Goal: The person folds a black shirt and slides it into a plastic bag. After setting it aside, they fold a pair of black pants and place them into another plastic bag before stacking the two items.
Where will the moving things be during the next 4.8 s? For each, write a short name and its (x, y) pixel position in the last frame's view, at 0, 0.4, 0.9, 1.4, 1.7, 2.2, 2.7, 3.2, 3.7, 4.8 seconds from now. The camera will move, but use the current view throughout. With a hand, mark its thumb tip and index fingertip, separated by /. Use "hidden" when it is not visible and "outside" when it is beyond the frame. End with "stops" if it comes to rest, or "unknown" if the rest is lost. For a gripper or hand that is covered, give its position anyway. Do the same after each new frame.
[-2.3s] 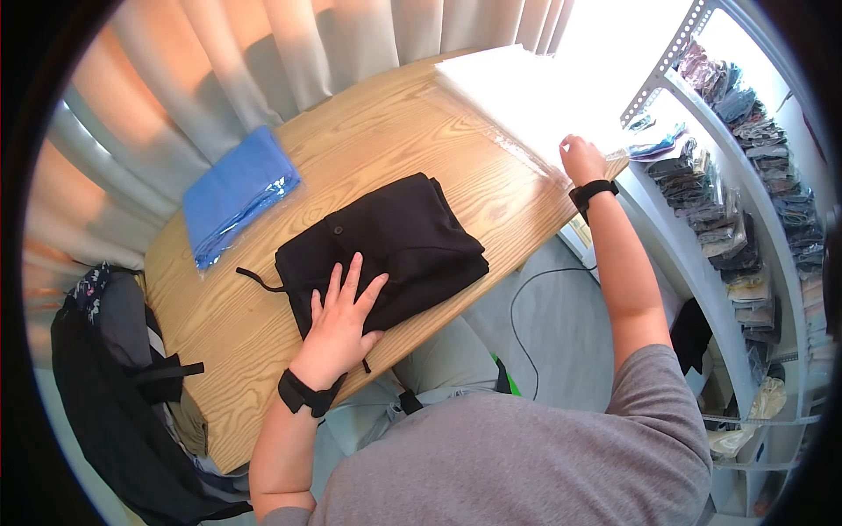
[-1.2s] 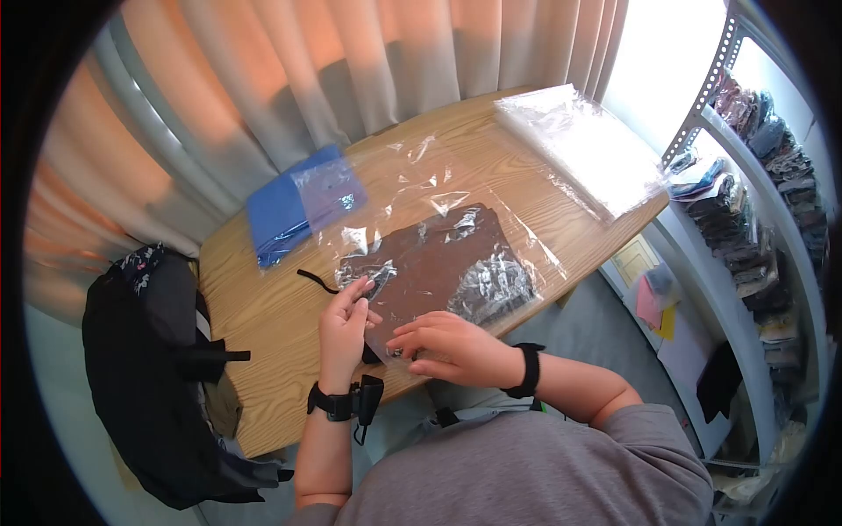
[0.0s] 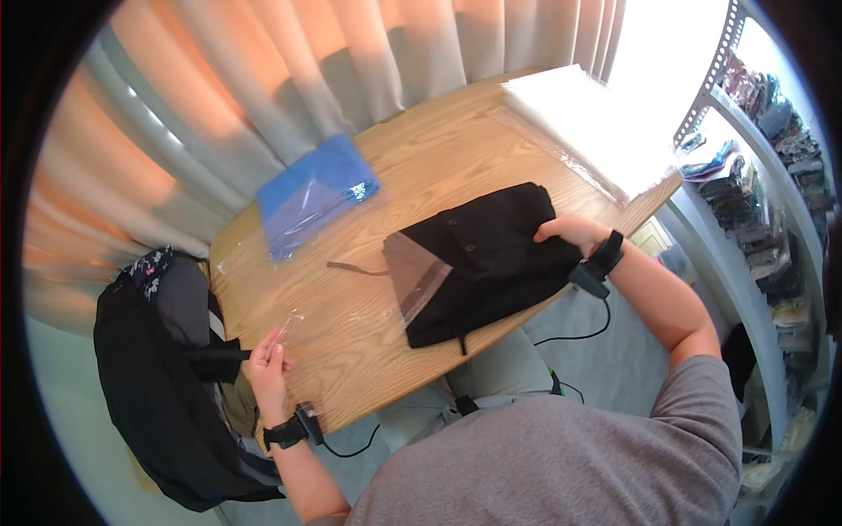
folded black garment: (479, 263) (518, 249) (526, 243) (528, 242) (518, 248) (510, 267) (513, 259) (520, 241) (560, 224) (429, 347)
clear plastic bag: (329, 289) (326, 282) (326, 282) (326, 282) (326, 282) (326, 282) (326, 282) (326, 282) (326, 282) (323, 272)
left hand: (278, 345)/(276, 330) (237, 352)/(224, 328) (531, 300)/(537, 242) (566, 322)/(571, 274) (517, 294)/(521, 272) (478, 265)/(473, 258) (500, 264)/(500, 254) (509, 259)/(517, 251) (346, 394)/(330, 362) (333, 360)/(327, 310)
right hand: (536, 236)/(523, 231) (588, 220)/(586, 227) (587, 248)/(573, 241) (575, 274)/(567, 247) (560, 283)/(557, 252) (548, 299)/(541, 263) (530, 314)/(523, 272) (526, 314)/(546, 262) (581, 262)/(585, 231) (468, 355)/(443, 323)

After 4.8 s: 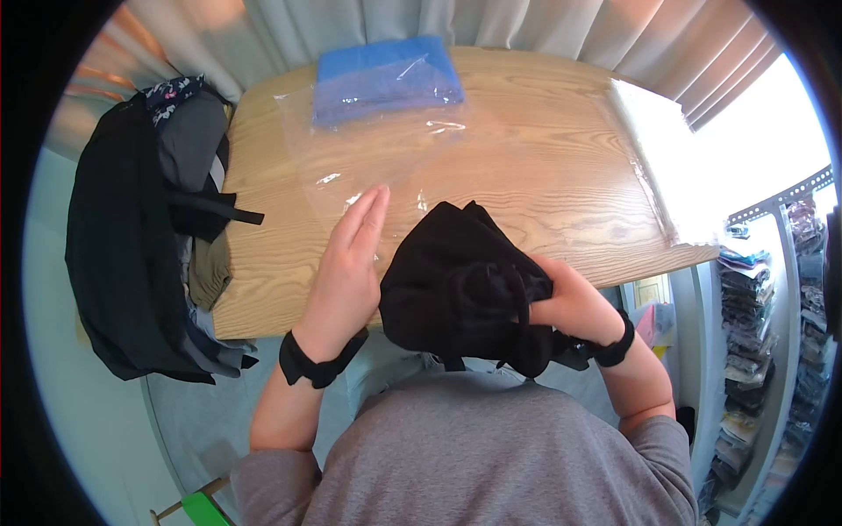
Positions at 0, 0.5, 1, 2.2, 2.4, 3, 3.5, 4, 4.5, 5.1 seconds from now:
folded black garment: (463, 283) (507, 233) (507, 167) (495, 186) (491, 188) (462, 160) (464, 146) (457, 143) (450, 155) (450, 172)
clear plastic bag: (388, 151) (413, 140) (485, 134) (497, 196) (493, 204) (478, 205) (475, 197) (466, 194) (467, 198) (462, 231)
left hand: (360, 255)/(387, 192) (435, 251)/(464, 187) (556, 295)/(622, 246) (473, 313)/(519, 280) (465, 323)/(503, 293) (473, 327)/(487, 294) (471, 335)/(488, 304) (470, 336)/(489, 305) (471, 333)/(485, 311) (371, 353)/(359, 353)
right hand: (519, 310)/(503, 264) (534, 246)/(518, 217) (544, 211)/(555, 168) (452, 286)/(430, 229) (492, 275)/(480, 210) (468, 220)/(441, 182) (436, 208)/(416, 157) (377, 165)/(383, 140) (438, 243)/(412, 200) (513, 403)/(479, 373)

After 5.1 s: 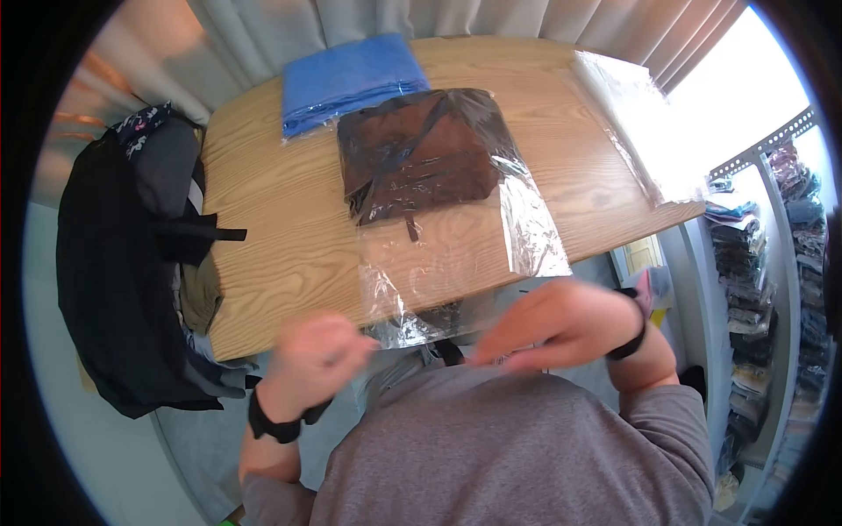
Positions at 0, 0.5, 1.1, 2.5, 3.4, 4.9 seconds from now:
folded black garment: (421, 154) (442, 152) (456, 164) (463, 161) (456, 142) (471, 209)
clear plastic bag: (441, 210) (451, 209) (458, 218) (471, 80) (465, 111) (476, 213)
left hand: (368, 349)/(356, 351) (363, 226)/(360, 249) (376, 223)/(372, 247) (247, 48)/(271, 60) (316, 92)/(342, 109) (366, 270)/(376, 275)
right hand: (518, 378)/(479, 352) (527, 199)/(536, 213) (534, 200)/(534, 217) (621, 25)/(594, 43) (568, 106)/(546, 107) (573, 248)/(554, 259)

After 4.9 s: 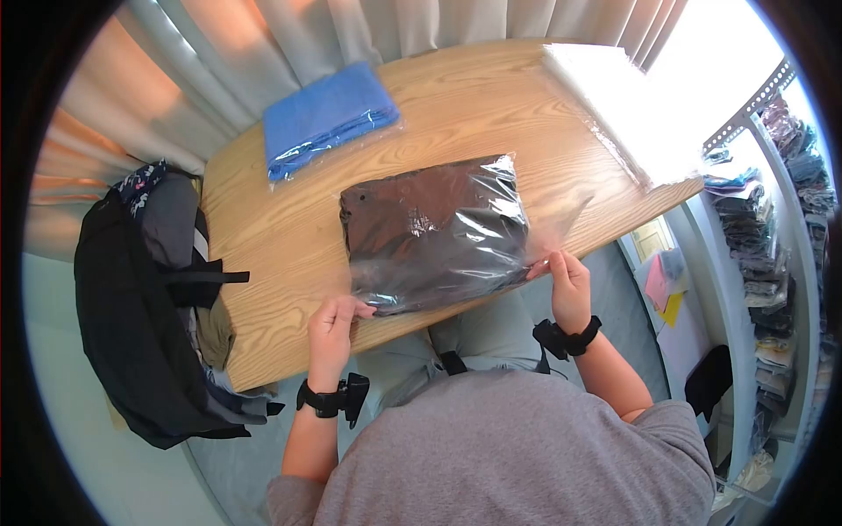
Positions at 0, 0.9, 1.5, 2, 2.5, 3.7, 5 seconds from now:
folded black garment: (434, 234) (429, 248) (428, 249) (420, 233) (418, 222) (428, 231) (418, 237)
clear plastic bag: (441, 237) (429, 251) (431, 249) (422, 236) (419, 224) (428, 234) (421, 239)
left hand: (352, 301)/(363, 304) (331, 288)/(349, 308) (341, 288)/(355, 311) (410, 303)/(414, 260) unknown
right hand: (552, 253)/(536, 267) (561, 248)/(542, 268) (496, 311)/(491, 283) (438, 288)/(429, 247) (452, 267)/(436, 232) (547, 242)/(543, 255) unknown

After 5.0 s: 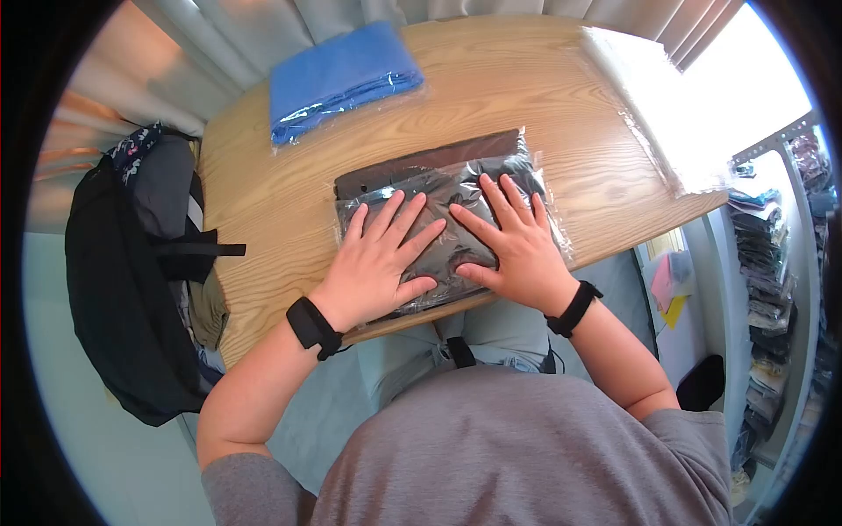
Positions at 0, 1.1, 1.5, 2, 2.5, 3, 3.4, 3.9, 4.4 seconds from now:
folded black garment: (441, 221) (442, 230) (443, 217) (416, 223) (385, 167) (413, 205) (410, 203) (320, 64) (331, 54)
clear plastic bag: (443, 224) (444, 233) (445, 220) (417, 221) (385, 167) (413, 205) (410, 203) (320, 64) (331, 54)
left hand: (430, 287)/(436, 224) (380, 308)/(379, 269) (381, 312)/(380, 272) (265, 218)/(278, 232) (315, 261)/(303, 211) (314, 238)/(318, 242) (333, 261)/(324, 239) (229, 106)/(226, 92) (281, 102)/(270, 92)

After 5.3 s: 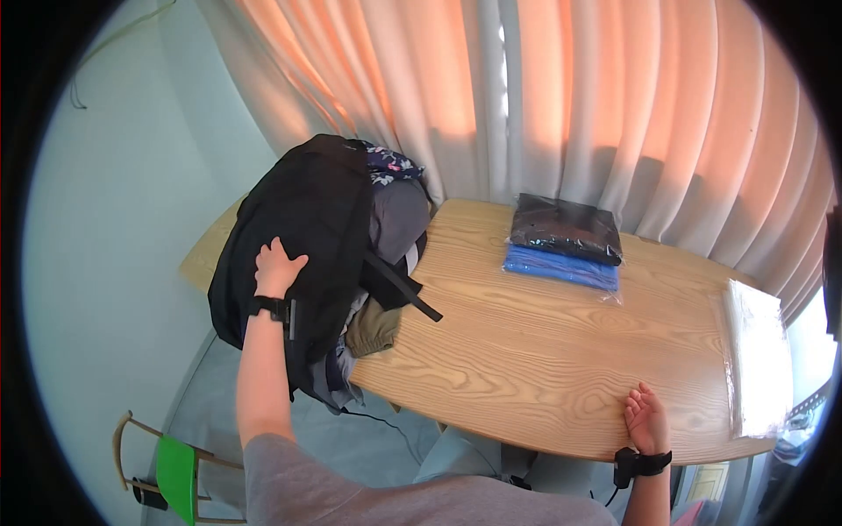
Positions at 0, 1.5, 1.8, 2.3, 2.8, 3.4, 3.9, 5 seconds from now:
black belted pants: (300, 250) (334, 261) (462, 351) (475, 380) (472, 370) (478, 339) (573, 329) (627, 411)
left hand: (304, 259)/(278, 239) (434, 168)/(431, 186) (595, 365)/(575, 373) (490, 354)/(492, 350) (386, 328)/(362, 303) (326, 248)/(324, 223) (395, 71)/(415, 55) (792, 235)/(750, 275)
right hand: (644, 396)/(641, 384) (650, 402)/(645, 392) (647, 401)/(640, 393) (594, 360)/(585, 357) (536, 318)/(546, 325) (636, 294)/(616, 287) (799, 302)/(779, 288) (786, 287)/(745, 280)

